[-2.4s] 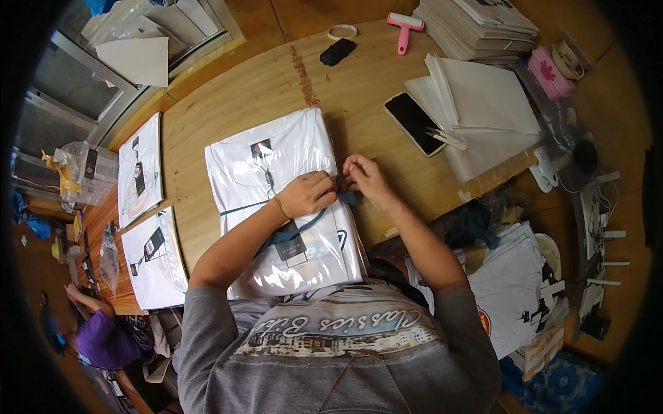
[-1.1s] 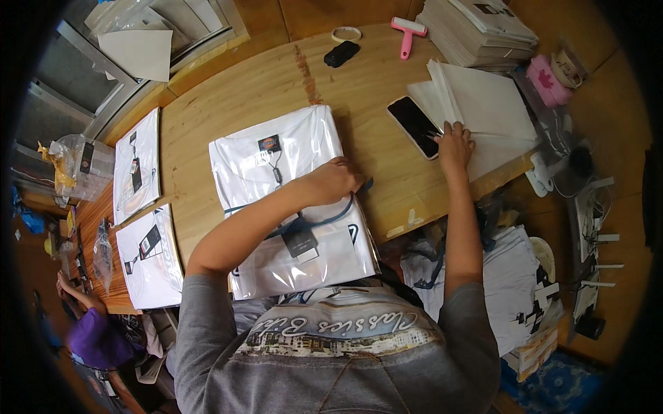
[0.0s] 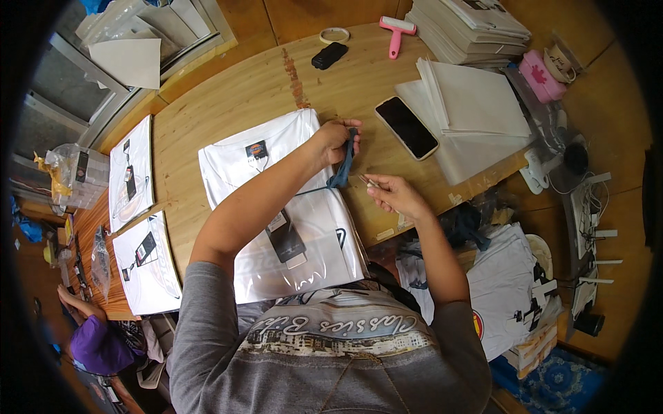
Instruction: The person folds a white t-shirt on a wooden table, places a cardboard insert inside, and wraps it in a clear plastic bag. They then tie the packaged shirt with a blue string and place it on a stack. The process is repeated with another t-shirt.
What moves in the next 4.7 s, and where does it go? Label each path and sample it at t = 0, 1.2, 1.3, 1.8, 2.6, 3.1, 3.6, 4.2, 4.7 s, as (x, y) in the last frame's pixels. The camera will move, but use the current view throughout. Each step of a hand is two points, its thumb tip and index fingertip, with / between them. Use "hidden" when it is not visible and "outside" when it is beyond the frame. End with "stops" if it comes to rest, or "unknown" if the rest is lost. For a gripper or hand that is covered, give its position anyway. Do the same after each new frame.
tied bundle of bagged white shirts: (280, 205) (280, 205) (280, 205) (280, 205) (248, 220) (260, 241) (393, 384) outside outside
blue fabric string length: (347, 157) (362, 126) (352, 118) hidden hidden hidden hidden hidden hidden
small white thread snips: (375, 185) (359, 171) (370, 160) (367, 155) (363, 148) stops
left hand: (356, 133)/(361, 125) (368, 103)/(373, 116) (358, 98)/(363, 106) (236, 331)/(214, 310) (177, 242)/(192, 237) (181, 230)/(197, 221) (372, 371)/(400, 339) outside (412, 403)/(428, 391)
right hand: (369, 191)/(363, 182) (357, 171)/(355, 170) (367, 163)/(367, 158) (325, 123)/(328, 101) (289, 175)/(295, 155) (299, 268)/(330, 227) outside outside outside

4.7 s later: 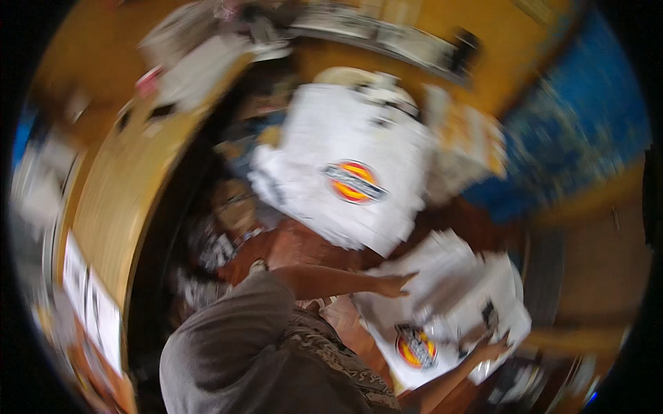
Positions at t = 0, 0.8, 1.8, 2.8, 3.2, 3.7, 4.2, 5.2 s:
small white thread snips: (153, 131) (153, 131) (153, 131) (153, 131) (153, 131) (153, 131) (153, 131) (172, 121)
smartphone in a pale case: (162, 111) (162, 111) (162, 111) (162, 111) (162, 111) (162, 111) (162, 111) (176, 107)
small stack of bagged white shirts: (104, 319) (114, 315) (113, 314) (120, 318) (116, 336) (99, 296) (87, 259) (81, 244)
left hand: (408, 289)/(413, 264) (114, 340)/(109, 342) (131, 333)/(123, 339) (112, 340)/(113, 344) (129, 377)/(130, 380) (102, 308)/(106, 308) (81, 289)/(83, 284) (125, 237)/(118, 233)
right hand: (492, 334)/(508, 334) (130, 247)/(129, 248) (81, 262)/(84, 263) (119, 269)/(114, 261) (97, 275)/(102, 276) (96, 277)/(100, 274) (144, 200)/(144, 190) (190, 128)/(189, 121)

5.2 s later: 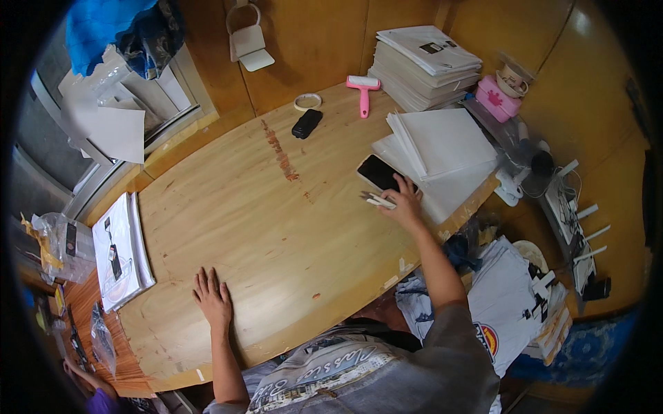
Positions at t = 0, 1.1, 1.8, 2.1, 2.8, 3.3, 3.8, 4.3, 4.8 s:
small white thread snips: (378, 200) (354, 121) stops
smartphone in a pale case: (385, 176) (369, 108) stops
white sleeveless Dickies t-shirt: (502, 300) hidden (496, 331) (499, 333) (507, 342) (532, 373) (518, 377) (502, 391) (457, 398)
left hand: (222, 285)/(211, 270) (214, 284)/(203, 269) (390, 349)/(409, 335) (402, 370)/(420, 358) (447, 372)/(465, 362) (505, 384)/(514, 380) (476, 393)/(483, 386) (394, 408)/(393, 393) outside
right hand: (381, 208)/(385, 198) (321, 217)/(319, 201) (463, 384)/(463, 384) (490, 369)/(495, 370) (496, 380)/(501, 379) (500, 387)/(513, 376) (582, 356)/(585, 349) (594, 323)/(594, 314) (572, 314)/(569, 306)

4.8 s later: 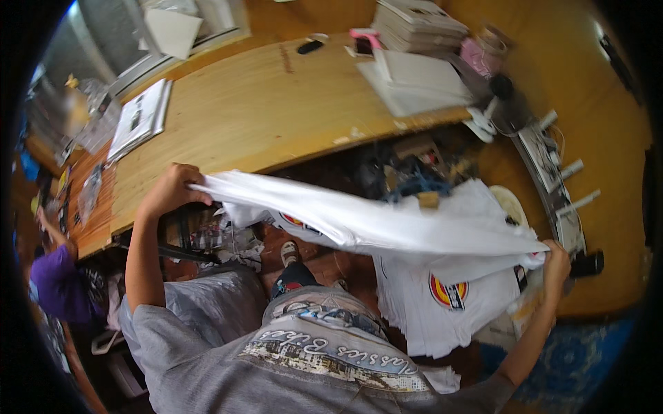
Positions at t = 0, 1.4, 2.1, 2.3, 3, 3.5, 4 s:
white sleeveless Dickies t-shirt: (373, 223) (221, 120) (241, 138) (237, 138) (272, 144) (265, 158) (277, 174)
left hand: (208, 205)/(198, 190) (128, 207)/(129, 198) (160, 127)/(154, 126) (147, 144)/(141, 150) (225, 117)/(221, 114) (233, 110)/(228, 106) (121, 152)/(127, 163)
right hand: (554, 252)/(549, 242) (442, 114)/(437, 111) unknown

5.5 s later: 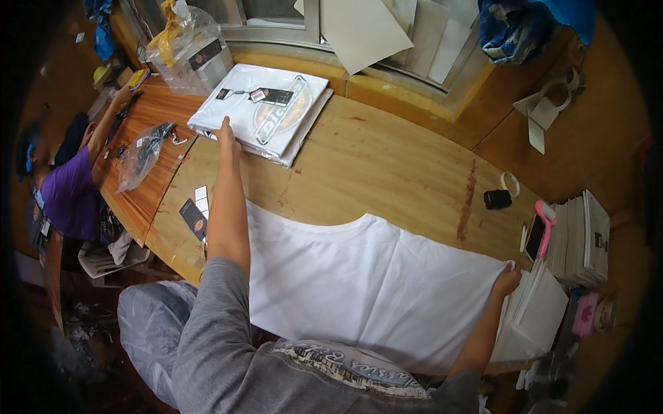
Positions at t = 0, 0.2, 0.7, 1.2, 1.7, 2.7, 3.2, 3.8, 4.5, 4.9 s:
white sleeveless Dickies t-shirt: (363, 285) (358, 283) (351, 280) (352, 270) (350, 265) (367, 260) stops
left hand: (229, 115)/(218, 119) (241, 161)/(232, 148) (231, 222)/(234, 210) (229, 171)/(226, 163) (329, 218)/(325, 202) (218, 274)/(218, 255) (237, 259)/(238, 238) (263, 281)/(253, 262) (259, 285)/(254, 268) (259, 286)/(254, 269)
right hand: (512, 263)/(517, 263) (512, 263)/(518, 263) (515, 259)/(519, 258) (529, 250)/(529, 251) (497, 244)/(511, 236) (440, 330)/(455, 319) (510, 326)/(521, 321) (573, 271)/(577, 266) (580, 263)/(584, 264) (583, 263)/(588, 261)

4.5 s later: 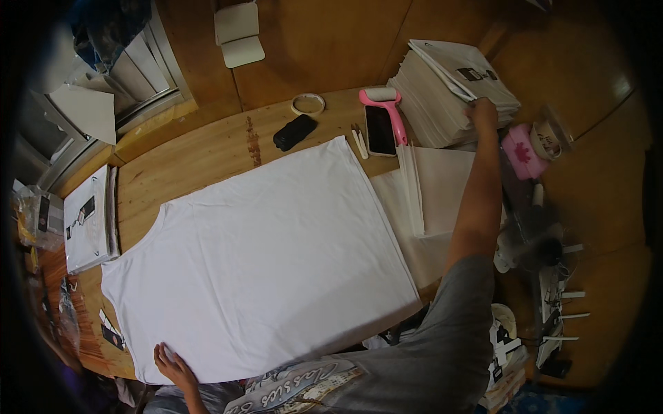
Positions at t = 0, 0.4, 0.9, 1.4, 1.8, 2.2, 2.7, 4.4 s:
white sleeveless Dickies t-shirt: (259, 269) (259, 269) (259, 269) (259, 269) (259, 269) (254, 255) (265, 245) (275, 258)
brown cardboard insert sheet: hidden hidden (456, 96) (270, 78) (180, 327) (186, 309) (188, 302) (166, 319)
bagged white shirt with black tag: (466, 72) (466, 73) (466, 72) (452, 78) stops
left hand: (172, 355)/(160, 345) (172, 355)/(160, 345) (174, 355)/(162, 345) (188, 340)/(180, 326) (175, 353)/(177, 328) (129, 336)/(125, 333) (103, 254)/(102, 256) (191, 315)/(173, 299)
right hand: (464, 111)/(472, 109) (468, 109)/(474, 104) (484, 96)/(480, 93) (306, 108)/(294, 96) (249, 261)/(244, 239) (225, 284)/(220, 253) (229, 282)/(227, 254) (191, 204)/(186, 185)

